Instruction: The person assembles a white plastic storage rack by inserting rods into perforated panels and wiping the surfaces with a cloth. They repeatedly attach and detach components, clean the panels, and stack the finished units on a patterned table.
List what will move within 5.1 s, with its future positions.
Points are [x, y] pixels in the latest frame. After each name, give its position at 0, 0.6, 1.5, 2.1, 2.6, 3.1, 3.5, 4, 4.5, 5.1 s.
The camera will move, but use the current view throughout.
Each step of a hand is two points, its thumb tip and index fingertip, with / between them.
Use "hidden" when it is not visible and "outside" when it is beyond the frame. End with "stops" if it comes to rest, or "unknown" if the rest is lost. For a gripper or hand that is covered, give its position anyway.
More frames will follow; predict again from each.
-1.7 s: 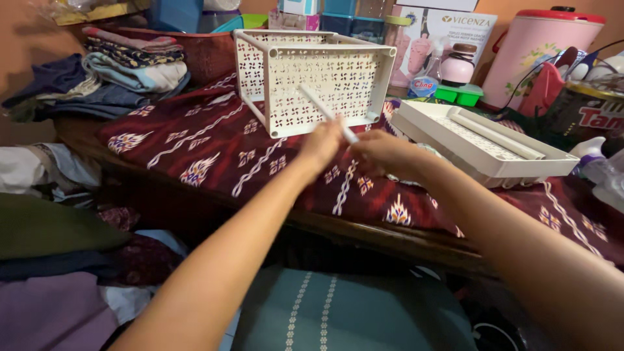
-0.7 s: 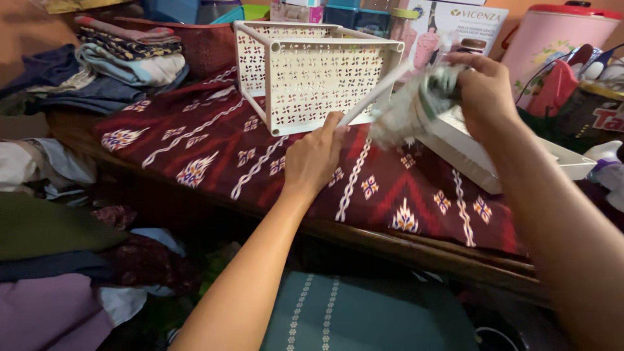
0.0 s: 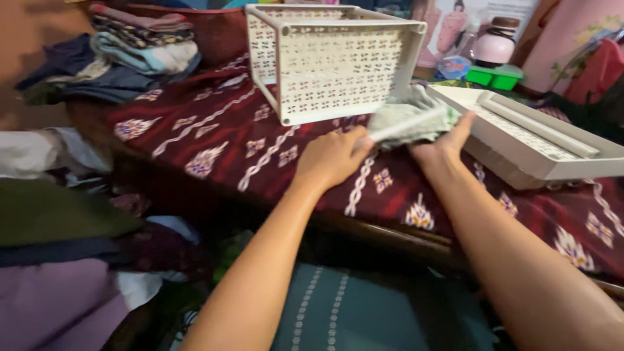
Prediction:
white plastic rod: [400, 127] [400, 109] [389, 108] [392, 94] [375, 100] [354, 108] [374, 89] [325, 84] [458, 70] [513, 123]
green and white checked cloth: [414, 119] [378, 105] [394, 101] [360, 116] [374, 143] [412, 110] [462, 97] [411, 144] stops
left hand: [370, 143]/[361, 142] [368, 131]/[350, 143] [361, 135]/[354, 132] [355, 134]/[351, 127] [320, 105]/[345, 78] [325, 117]/[310, 102] [327, 95]/[313, 120] [290, 92]/[280, 110] [349, 70]/[329, 44] [296, 96]/[286, 85]
right hand: [468, 112]/[429, 95] [426, 86]/[386, 90] [422, 87]/[404, 87] [373, 95]/[364, 98] [346, 132]/[350, 121] [399, 102]/[393, 98] [450, 46]/[428, 67] [396, 108]/[435, 74] [491, 90]/[491, 86] [459, 106]/[456, 89]

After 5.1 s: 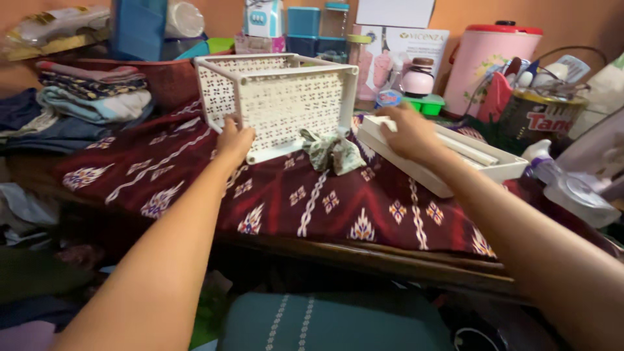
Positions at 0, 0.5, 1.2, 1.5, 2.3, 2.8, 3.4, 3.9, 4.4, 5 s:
white plastic rod: [429, 138] [445, 147] stops
white perforated plastic tray: [297, 111] [306, 118] [314, 116] [313, 114] [311, 99] [330, 99] [327, 101] [284, 116] [248, 124] [175, 121]
white perforated rack with four rods: [251, 93] [237, 100] [241, 98] [245, 94] [223, 99] [229, 97] [229, 91] [213, 90] [240, 80] [250, 84]
left hand: [247, 131]/[238, 122] [243, 69]/[256, 83] [251, 68]/[259, 83] [234, 78]/[251, 96] [281, 156]/[280, 143] [312, 156]/[309, 137] [316, 159]/[303, 153] [237, 107]/[217, 103] [162, 99]/[166, 101] [235, 81]/[192, 90]
right hand: [384, 128]/[381, 115] [243, 95]/[258, 76] [253, 93]/[258, 86] [254, 101]/[269, 59] [286, 141]/[291, 144] [314, 137]/[315, 130] [318, 133]/[316, 136] [279, 172]/[255, 148] [311, 103]/[336, 82] [240, 111]/[248, 98]

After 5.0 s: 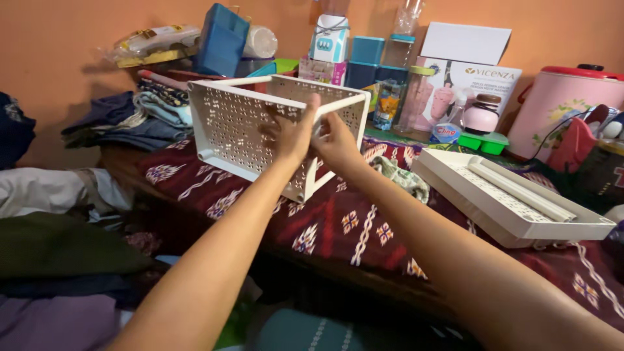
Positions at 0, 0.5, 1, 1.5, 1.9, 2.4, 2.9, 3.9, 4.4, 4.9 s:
green and white checked cloth: [402, 178] [402, 178] [402, 178] [402, 178] [402, 178] [402, 178] [402, 178] [402, 178] [402, 178] [405, 192]
white perforated plastic tray: [252, 138] [257, 141] [264, 142] [263, 141] [272, 136] [276, 133] [273, 132] [214, 140] [207, 139] [224, 167]
white perforated rack with four rods: [322, 112] [330, 139] [330, 148] [317, 147] [350, 145] [337, 135] [333, 139] [330, 130] [342, 140] [342, 140]
left hand: [308, 108]/[267, 112] [272, 103]/[277, 115] [262, 102]/[265, 114] [268, 120]/[262, 124] [285, 174]/[274, 170] [283, 161]/[278, 165] [273, 162]/[267, 161] [228, 162]/[220, 159] [208, 163]/[203, 164] [146, 194]/[168, 183]
right hand: [310, 135]/[318, 124] [288, 133]/[295, 111] [274, 123]/[278, 115] [276, 140]/[274, 107] [280, 200]/[286, 186] [288, 190]/[290, 185] [285, 181]/[294, 180] [284, 102]/[291, 101] [338, 148]/[329, 103] [408, 176]/[417, 172]

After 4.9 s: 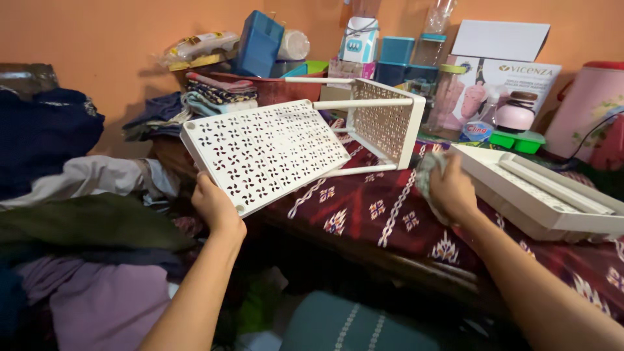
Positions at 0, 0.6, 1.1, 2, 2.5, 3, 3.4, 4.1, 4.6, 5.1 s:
green and white checked cloth: [432, 180] [310, 189] [344, 201] [404, 130] [331, 170] [399, 196] [415, 213] [428, 214] [416, 214] [427, 232]
white perforated plastic tray: [266, 154] [380, 176] [392, 168] [404, 149] [410, 176] [415, 189] [390, 189] [355, 161] [370, 181] [370, 186]
left hand: [202, 174]/[219, 166] [294, 176]/[310, 174] [316, 165]/[334, 165] [323, 136]/[332, 142] [327, 152]/[336, 158] [324, 151]/[325, 173] [321, 145]/[321, 166] [365, 181]/[375, 160] [339, 186]/[338, 171] [328, 181]/[339, 180]
right hand: [435, 168]/[445, 165] [313, 182]/[328, 158] [354, 208]/[357, 184] [385, 121]/[401, 95] [315, 152]/[332, 150] [370, 181]/[381, 196] [382, 221]/[385, 195] [378, 189]/[402, 185] [386, 195]/[393, 191] [399, 234]/[394, 221]

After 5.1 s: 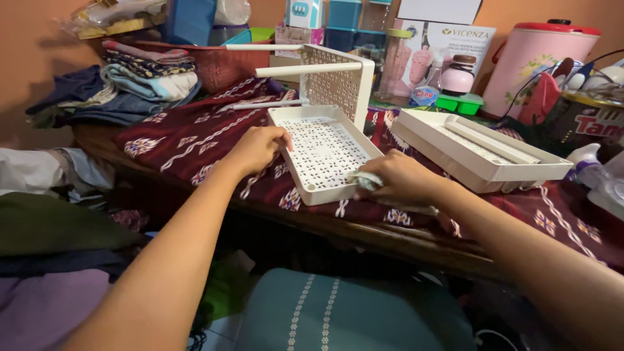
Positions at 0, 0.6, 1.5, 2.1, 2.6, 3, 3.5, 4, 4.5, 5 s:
green and white checked cloth: [380, 188] [335, 124] [343, 158] [350, 160] [356, 192] [363, 186] [436, 126] [279, 100] [303, 147] [371, 48]
white perforated plastic tray: [324, 152] [304, 148] [357, 144] [277, 141] [265, 152] [268, 145] [325, 137] [345, 134] [344, 134] [360, 97]
left hand: [279, 150]/[291, 147] [274, 125]/[268, 149] [323, 114]/[301, 136] [308, 121]/[290, 145] [278, 130]/[267, 151] [270, 106]/[260, 133] [228, 97]/[236, 99] [256, 102]/[277, 131] [258, 104]/[277, 125] [314, 103]/[299, 80]
right hand: [356, 197]/[350, 184] [332, 100]/[326, 106] [320, 118]/[347, 138] [332, 118]/[353, 142] [340, 139]/[335, 153] [350, 126]/[343, 149] [430, 84]/[400, 95] [280, 135]/[287, 100] [314, 174]/[307, 144] [359, 86]/[368, 57]

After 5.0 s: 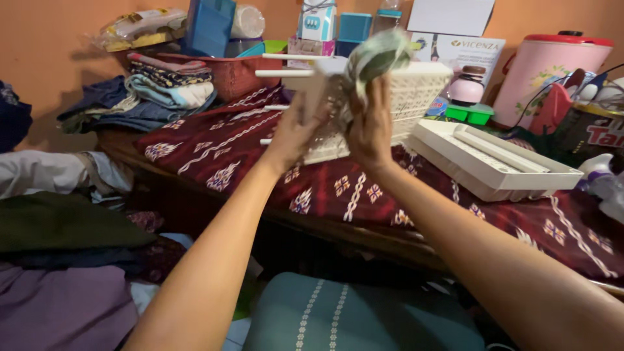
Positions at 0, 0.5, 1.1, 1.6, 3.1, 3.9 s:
green and white checked cloth: [375, 63] [328, 193] [303, 179] [300, 179] [329, 160] [337, 165]
white perforated plastic tray: [366, 109] [356, 164] [355, 167] [358, 170] stops
left hand: [322, 114]/[307, 92] [284, 170]/[285, 137] [268, 134]/[271, 139] [272, 147]/[273, 137] [281, 144]/[283, 138] [280, 148]/[281, 138]
right hand: [364, 98]/[373, 72] [320, 187]/[318, 184] [288, 174]/[280, 165] [316, 193]/[297, 189] [315, 164]/[308, 155] [313, 166]/[317, 156]

